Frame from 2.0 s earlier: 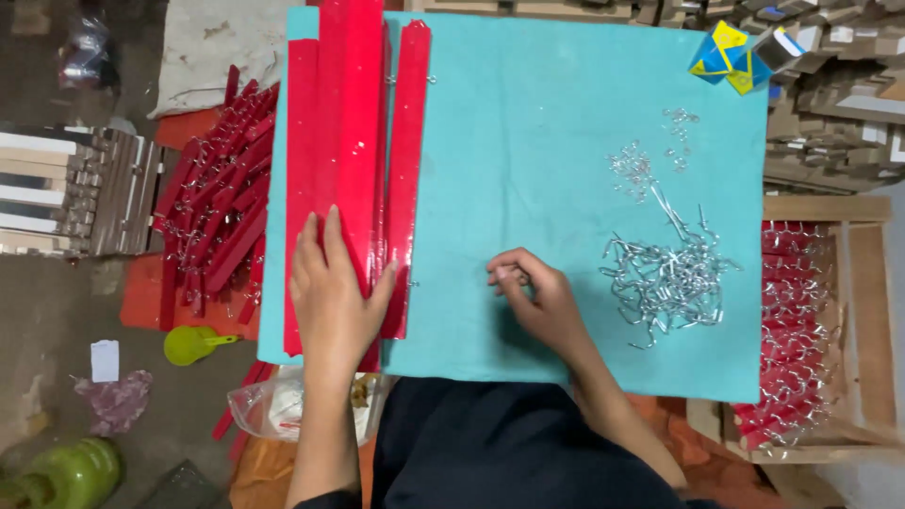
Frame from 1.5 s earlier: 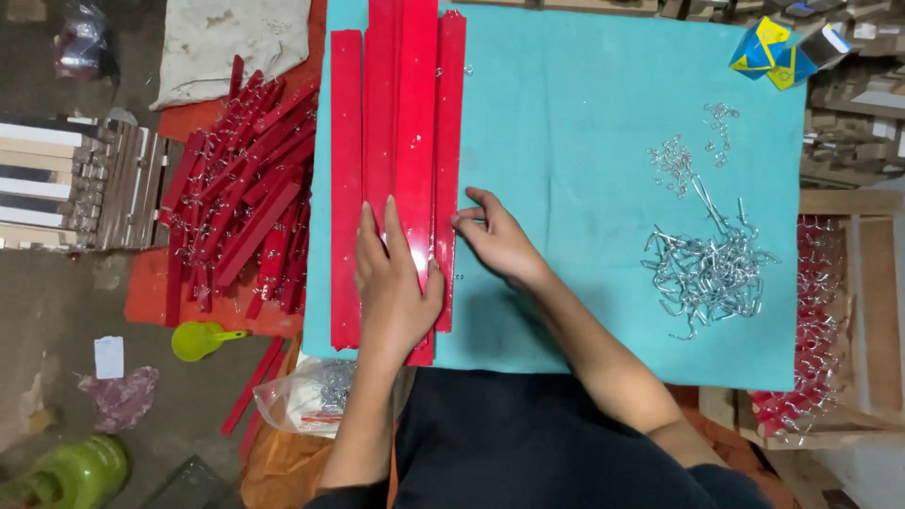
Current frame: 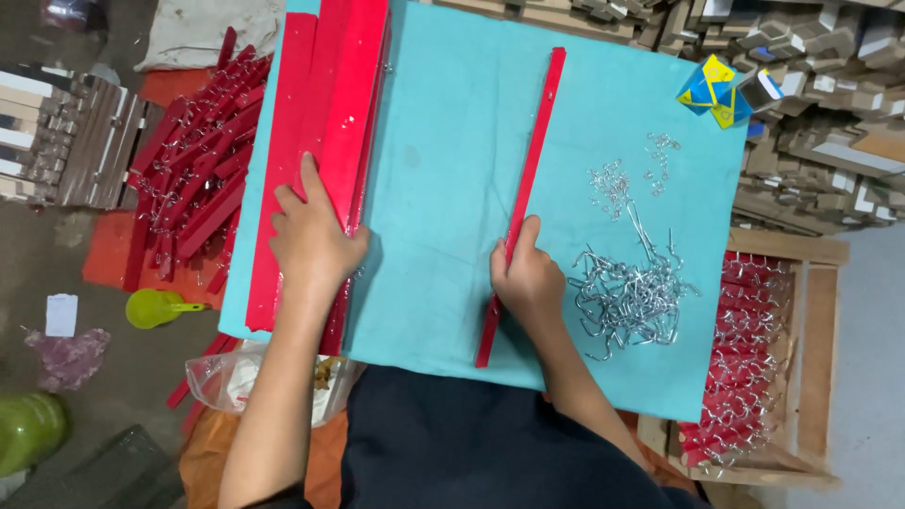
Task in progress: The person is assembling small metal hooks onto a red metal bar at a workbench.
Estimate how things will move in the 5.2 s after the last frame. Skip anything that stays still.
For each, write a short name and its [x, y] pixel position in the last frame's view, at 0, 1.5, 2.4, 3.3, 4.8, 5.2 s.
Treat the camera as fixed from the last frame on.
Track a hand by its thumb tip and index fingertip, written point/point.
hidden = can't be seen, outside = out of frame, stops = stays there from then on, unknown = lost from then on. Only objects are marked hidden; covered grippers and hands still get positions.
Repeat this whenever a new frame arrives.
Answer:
red bar with eyelets: [520, 206] [513, 205] [513, 205] [513, 205] [497, 202] [501, 202]
stack of red bars: [322, 167] [349, 171] [331, 172] [336, 170] [336, 159] [336, 159]
left hand: [357, 237]/[302, 160] [390, 242]/[336, 174] [364, 212]/[325, 156] [306, 174]/[260, 129] [452, 209]/[467, 161] [496, 173]/[490, 150]
right hand: [502, 244]/[524, 226] [422, 199]/[442, 177] [372, 194]/[390, 164] [367, 170]/[393, 116] [486, 193]/[521, 185] [514, 192]/[515, 199]

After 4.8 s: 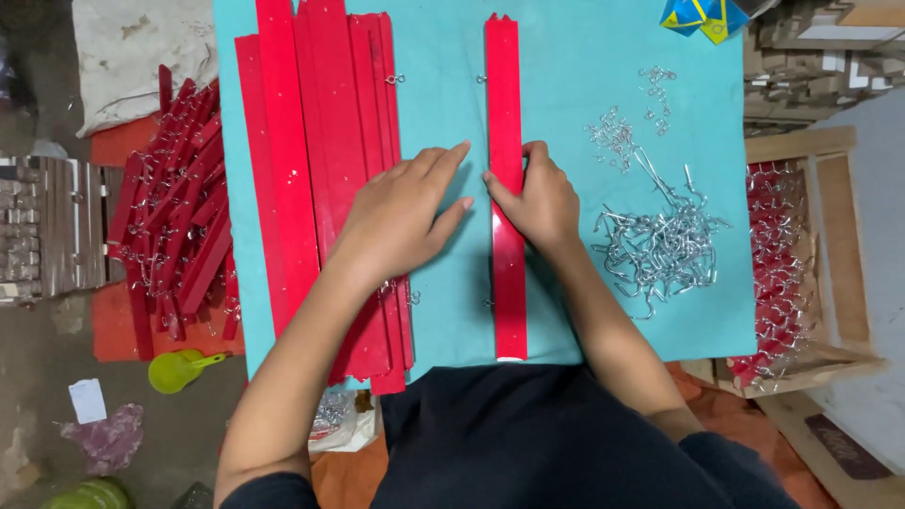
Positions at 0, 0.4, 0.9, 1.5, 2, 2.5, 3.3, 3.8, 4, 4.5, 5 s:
red bar with eyelets: [506, 187] [511, 186] [533, 152] [567, 173] [494, 179] [494, 164] stops
tangle of metal hooks: [656, 249] [656, 249] [656, 249] [656, 249] [656, 249] [656, 249] [656, 249] [656, 249] [657, 250] [648, 250] [649, 229]
left hand: [464, 209]/[466, 153] [496, 156]/[482, 132] [519, 179]/[523, 165] [461, 82]/[484, 72] [493, 155]/[482, 107] [499, 143]/[490, 97] [487, 164]/[468, 83] [487, 158]/[465, 86] [492, 163]/[465, 102] [482, 170]/[470, 115] [490, 170]/[472, 115]
right hand: [489, 178]/[522, 159] [516, 169]/[519, 175] [546, 117]/[540, 119] [567, 137]/[570, 119] [501, 192]/[509, 189] [500, 183]/[516, 170] [637, 210]/[647, 192] [640, 230]/[636, 216] [650, 213]/[644, 207] [654, 213]/[656, 218] [724, 181]/[714, 187]

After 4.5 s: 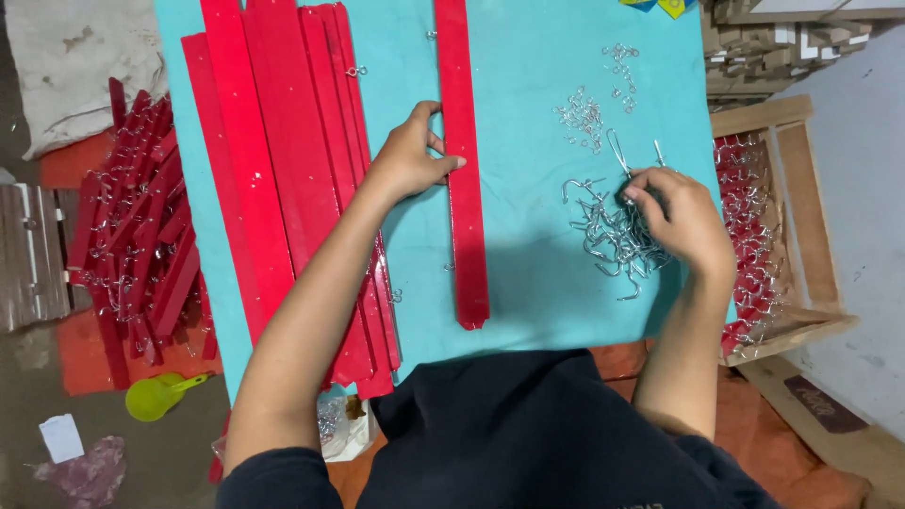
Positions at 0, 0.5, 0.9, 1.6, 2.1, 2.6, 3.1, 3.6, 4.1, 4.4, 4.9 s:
metal screw hook: hidden hidden hidden [525, 207] [531, 204] [545, 216] [537, 217] [519, 221] [486, 164] [486, 178] [479, 167]
tangle of metal hooks: [625, 229] [623, 208] [617, 204] [624, 194] stops
left hand: [454, 162]/[437, 107] [462, 162]/[440, 107] [465, 161]/[441, 108] [458, 160]/[438, 110] [463, 160]/[443, 107] [462, 160]/[444, 108] [463, 161]/[442, 109] [467, 161]/[442, 101] [480, 193]/[479, 185] [480, 177]/[476, 179] [476, 180]/[478, 175]
right hand: [627, 192]/[630, 197] [692, 154]/[684, 161] [722, 140]/[696, 154] [545, 204]/[544, 182] [541, 234]/[545, 207] [557, 206]/[559, 202] [535, 214]/[540, 191] [527, 207]/[542, 207] [492, 155]/[501, 169] [499, 162]/[495, 169] [479, 179]/[480, 162]

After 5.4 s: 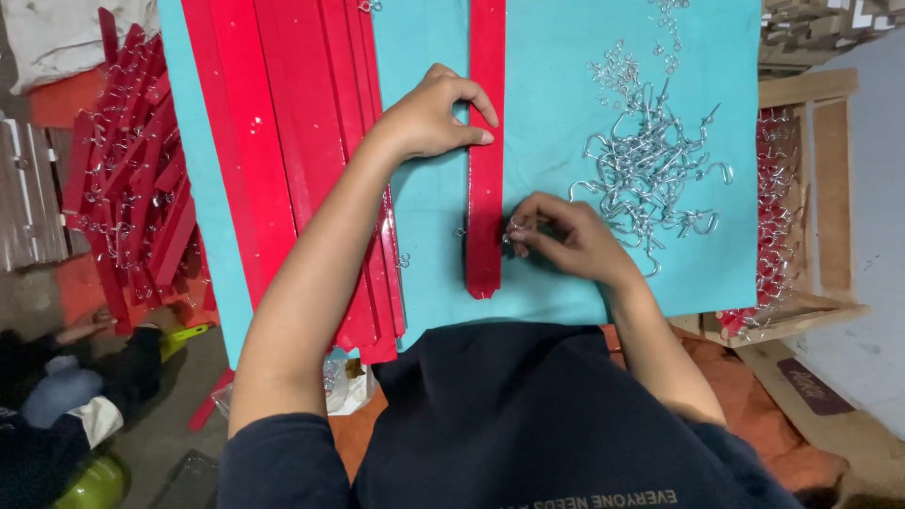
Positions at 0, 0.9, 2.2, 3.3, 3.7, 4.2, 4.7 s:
red bar with eyelets: [485, 110] [484, 113] [486, 113] [547, 75] [492, 69] [494, 75] [492, 77]
metal screw hook: [511, 232] [490, 274] [543, 250] [705, 207] [558, 237] [537, 235] [531, 244]
left hand: [493, 142]/[493, 125] [488, 139]/[492, 125] [483, 148]/[491, 123] outside outside/[474, 28] [472, 13]/[474, 35] [470, 16]/[469, 45]
right hand: [517, 229]/[516, 233] [503, 281]/[495, 274] [547, 254]/[541, 255] [687, 199]/[691, 198] [567, 232]/[566, 234] [537, 232]/[535, 237] [541, 247]/[533, 248]

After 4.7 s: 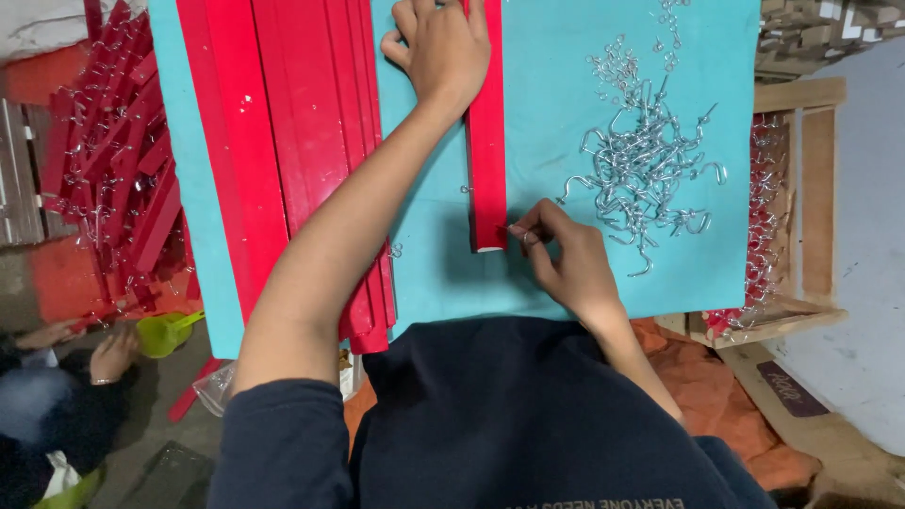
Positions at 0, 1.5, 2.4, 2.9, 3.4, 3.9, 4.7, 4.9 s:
red bar with eyelets: [488, 64] [483, 70] [499, 77] [498, 83] [496, 87] [497, 88] [499, 79] [501, 76]
left hand: outside/[466, 30] [462, 13]/[466, 42] [504, 41]/[483, 54] [504, 40]/[485, 32] [503, 39]/[494, 36] [504, 38]/[496, 28] [512, 34]/[493, 54] [514, 35]/[492, 55]
right hand: [532, 237]/[524, 237] [512, 230]/[516, 231] [524, 234]/[536, 233] [548, 245]/[532, 240] [529, 250]/[510, 242] [518, 245]/[521, 248] [510, 246]/[515, 254] [517, 248]/[511, 248]

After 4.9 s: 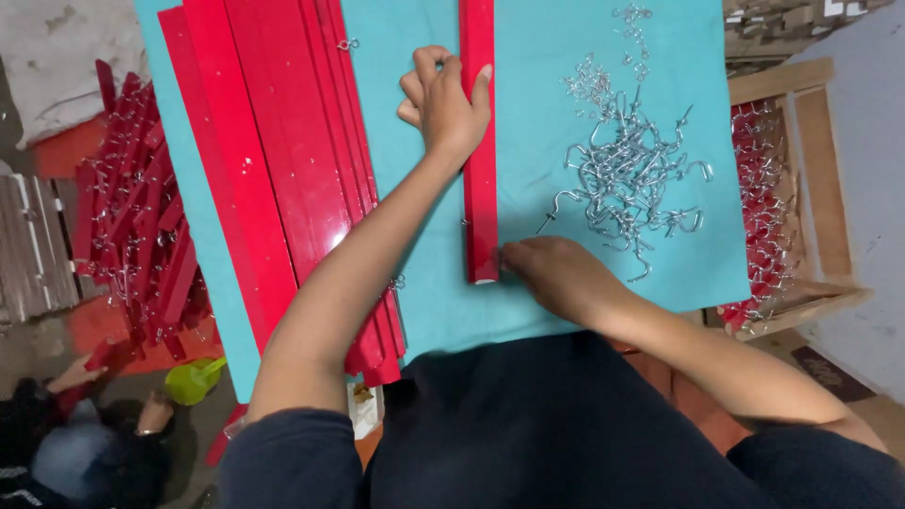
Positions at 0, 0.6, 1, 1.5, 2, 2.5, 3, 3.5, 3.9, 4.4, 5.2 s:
red bar with eyelets: [479, 107] [478, 99] [487, 90] [491, 99] [490, 95] [493, 100] [499, 113] [490, 107] [490, 102] stops
metal screw hook: [502, 259] [510, 251] [517, 245] hidden hidden hidden [537, 256] [527, 263] stops
metal screw hook: hidden hidden hidden hidden hidden hidden hidden [563, 209] [536, 163] [518, 162] [517, 167]
left hand: [486, 70]/[469, 90] [487, 79]/[461, 90] [511, 213]/[514, 126] [504, 237]/[528, 132] [505, 238]/[527, 131] [508, 243]/[532, 135] [508, 250]/[537, 139] [487, 249]/[526, 144] [534, 180]/[518, 170] [512, 164]/[513, 178] [485, 206]/[509, 112]
right hand: [512, 268]/[507, 268] [528, 261]/[506, 258] [527, 255]/[519, 254] [511, 267]/[517, 263] [525, 261]/[527, 272] [536, 261]/[532, 264] [538, 266]/[541, 262] [566, 203]/[573, 196] [550, 161]/[567, 173] [515, 171]/[543, 173] [507, 158]/[524, 176]

